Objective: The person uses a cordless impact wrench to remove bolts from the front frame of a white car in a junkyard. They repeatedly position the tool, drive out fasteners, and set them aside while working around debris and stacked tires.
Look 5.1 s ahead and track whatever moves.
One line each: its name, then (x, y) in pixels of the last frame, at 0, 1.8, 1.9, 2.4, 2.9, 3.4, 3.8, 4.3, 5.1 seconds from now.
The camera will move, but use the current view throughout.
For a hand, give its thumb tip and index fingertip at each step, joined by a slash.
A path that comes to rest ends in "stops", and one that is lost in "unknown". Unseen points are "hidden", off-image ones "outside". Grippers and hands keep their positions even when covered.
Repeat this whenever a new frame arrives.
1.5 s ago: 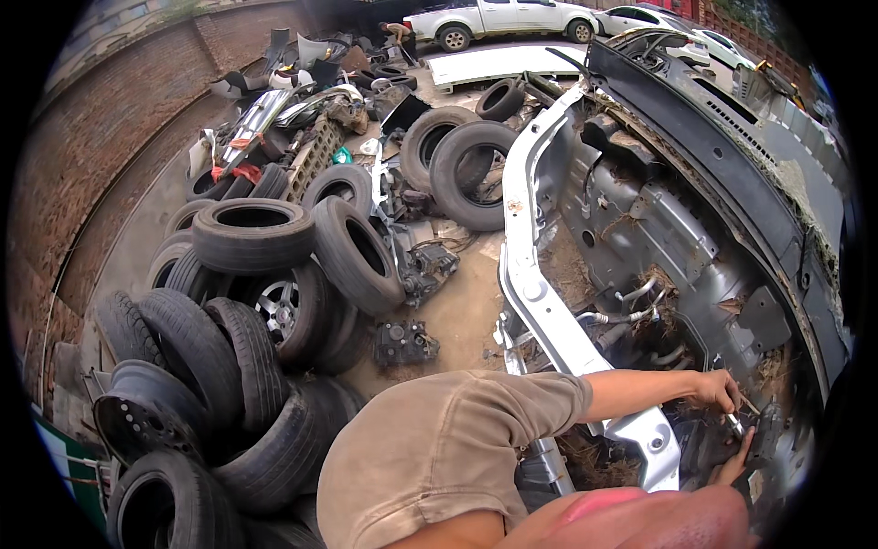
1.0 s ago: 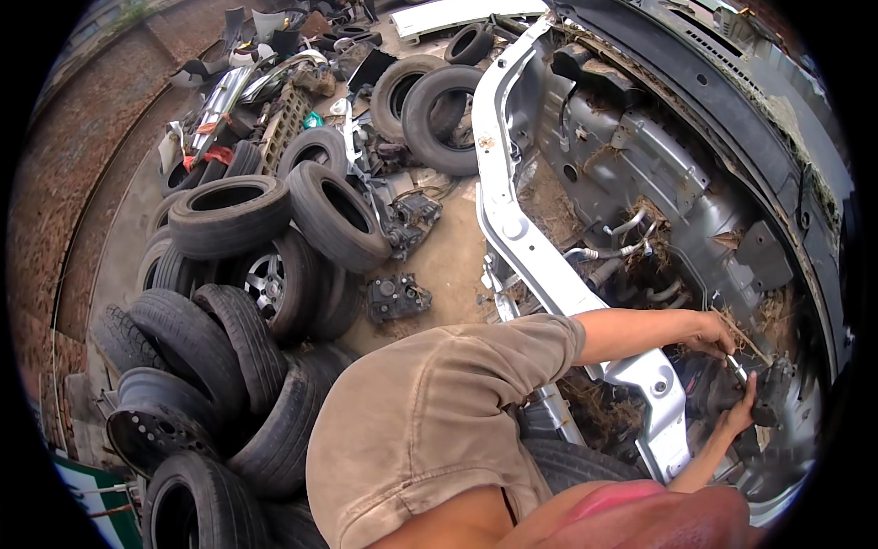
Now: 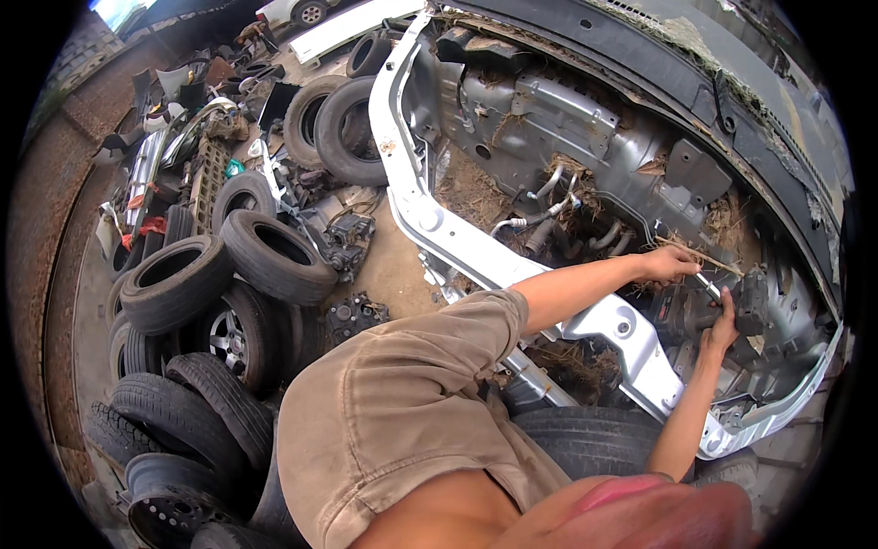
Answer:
cordless impact wrench: (713, 316) (724, 324) (722, 323) (723, 331) (726, 333) (727, 336) (720, 335) (720, 331) (706, 327)
dry twig with straw: (700, 255) (700, 261) (697, 268) (687, 274) (682, 237) (635, 277) (663, 327) hidden hidden
left hand: (698, 268)/(695, 278) (659, 268)/(666, 239) (657, 267)/(664, 240) (660, 245)/(660, 240) (633, 250)/(637, 246) (613, 270)/(617, 256) (656, 296)/(656, 288) (652, 284)/(657, 285) (648, 287)/(656, 293)
right hand: (726, 290)/(730, 288) (746, 302)/(744, 305) (745, 302)/(743, 304) (748, 307)/(746, 313) (751, 311)/(749, 318) (750, 315)/(749, 321) (748, 317)/(746, 319) (744, 312)/(742, 316) (733, 302)/(729, 302)

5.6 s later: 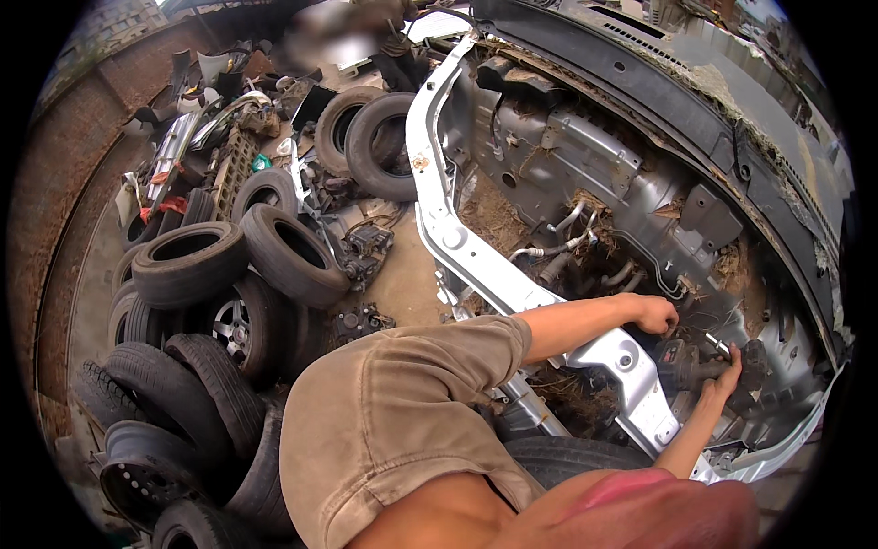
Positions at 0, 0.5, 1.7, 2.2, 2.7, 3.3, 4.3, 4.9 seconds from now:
cordless impact wrench: (708, 368) (714, 367) (710, 346) (696, 355) (711, 326) (702, 339) (691, 334) (685, 333)
left hand: (661, 329)/(665, 334) (657, 324)/(664, 330) (686, 321)/(679, 328) (699, 325)/(689, 335) (680, 250)/(687, 276) (694, 260)/(686, 279) (695, 281)/(679, 301) (692, 289)/(686, 305)
right hand: (735, 344)/(732, 346) (731, 345)/(730, 344) (703, 333)/(704, 331) (703, 335)/(715, 327) (707, 339)/(710, 334) (685, 352)/(688, 352) (681, 343)/(687, 328) (683, 344)/(691, 326)

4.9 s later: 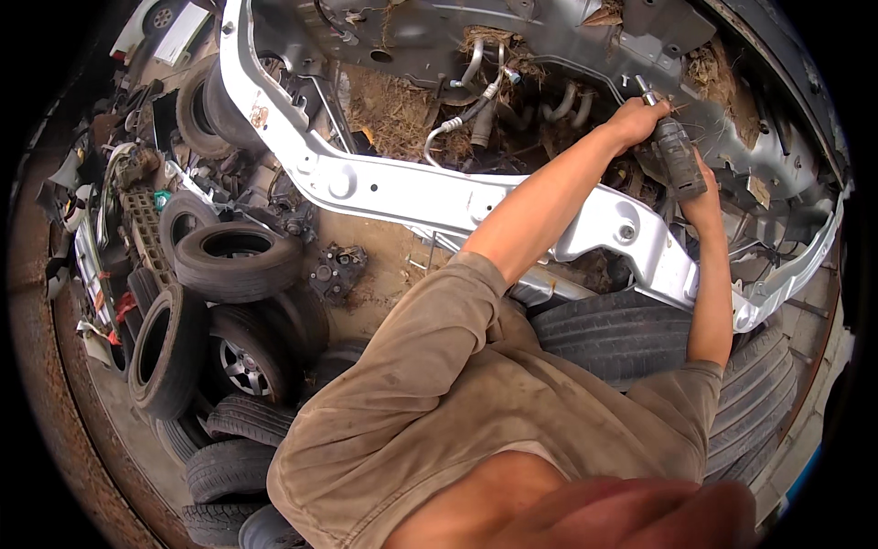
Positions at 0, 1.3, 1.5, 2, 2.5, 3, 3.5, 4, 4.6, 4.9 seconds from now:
cordless impact wrench: (675, 156) (689, 166) (691, 171) (670, 172) (661, 165) (665, 165) (667, 172) (680, 157) (668, 161) (673, 165)
left hand: (667, 103)/(664, 122) (693, 137)/(676, 134) (691, 144)/(673, 127) (682, 160)/(665, 136) (677, 162)/(662, 133) (676, 165)/(662, 127) (672, 149)/(661, 124) (678, 93)/(667, 91) (672, 97)/(654, 88) (671, 95)/(656, 91)
right hand: (677, 170)/(679, 145) (682, 179)/(692, 159) (682, 179)/(691, 160) (664, 178)/(670, 157) (660, 177)/(664, 160) (661, 175)/(664, 161) (656, 184)/(668, 158) (674, 178)/(676, 151) stops

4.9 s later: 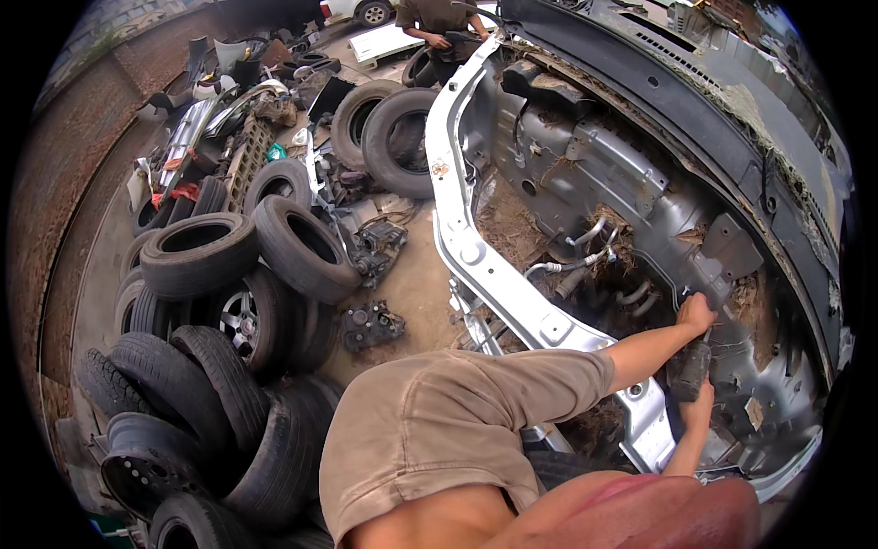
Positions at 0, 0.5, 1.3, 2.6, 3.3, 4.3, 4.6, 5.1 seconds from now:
cordless impact wrench: (690, 369) (690, 368) (692, 372) (717, 372) (715, 375) (708, 387) (710, 379) (682, 375)
left hand: (713, 314)/(704, 308) (712, 314)/(701, 309) (711, 298)/(704, 306) (712, 290)/(707, 301) (714, 286)/(705, 297) (740, 331)/(730, 344) (731, 328)/(720, 337) (693, 338)/(680, 348)

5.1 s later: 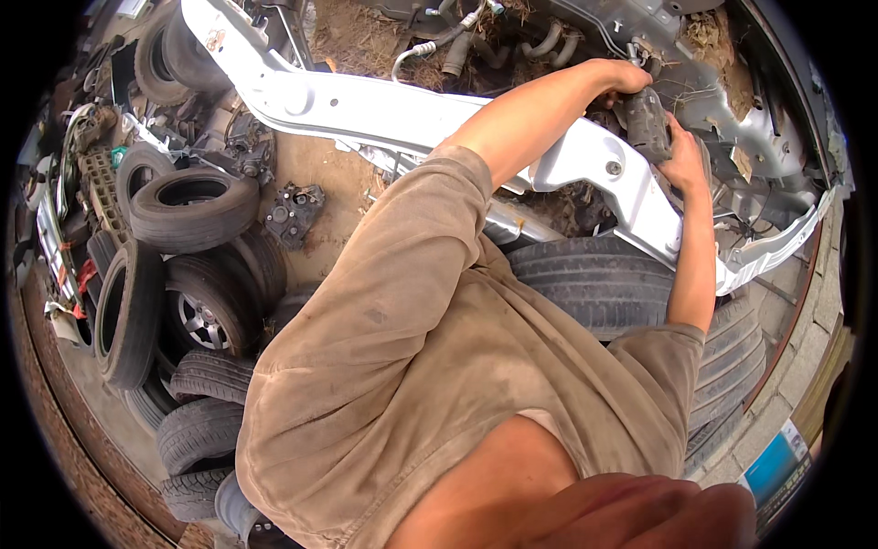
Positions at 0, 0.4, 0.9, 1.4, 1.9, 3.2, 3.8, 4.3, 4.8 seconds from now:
cordless impact wrench: (650, 126) (670, 108) (631, 115) (620, 111) (614, 120) (616, 112) (615, 112) (614, 113) (608, 116)
left hand: (649, 82)/(635, 95) (650, 73)/(645, 90) (624, 85)/(611, 101) (627, 69)/(613, 83) (630, 100)/(603, 95) (644, 91)/(614, 86) (638, 91)/(615, 88) (630, 74)/(607, 64) (623, 79)/(610, 45)
right hand: (657, 153)/(664, 110) (657, 144)/(662, 133) (639, 146)/(643, 119) (623, 153)/(626, 111) (625, 160)/(635, 117) (632, 131)/(636, 97) (624, 134)/(631, 101) (639, 142)/(637, 102) (627, 144)/(625, 106)

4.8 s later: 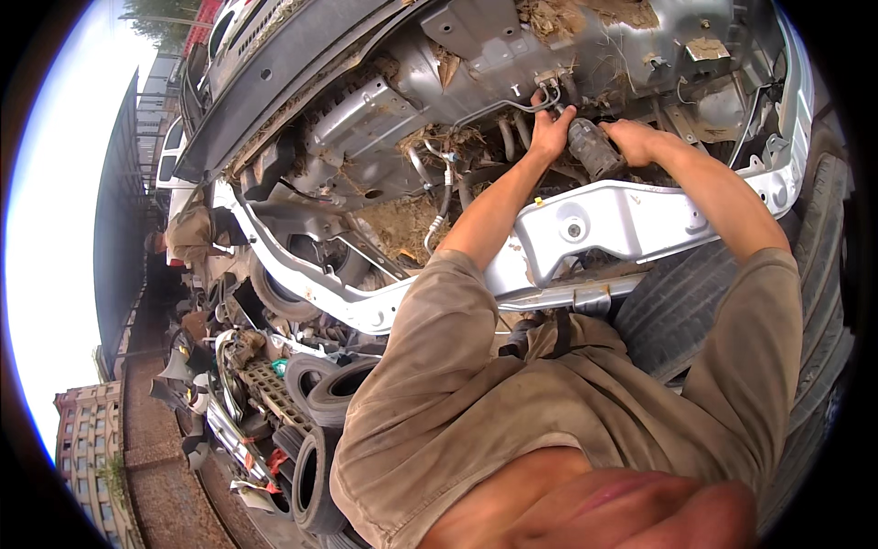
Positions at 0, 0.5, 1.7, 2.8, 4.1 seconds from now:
cordless impact wrench: (594, 148) (598, 147) (649, 125) (748, 82) (721, 107)
left hand: (573, 109)/(543, 91) (574, 111)/(565, 114) (601, 103)/(597, 113) (646, 157)/(651, 158) (644, 150)/(651, 144)
right hand: (625, 154)/(598, 125) (627, 160)/(605, 131) (680, 158)/(656, 124) (745, 41)/(744, 45) (733, 71)/(730, 76)

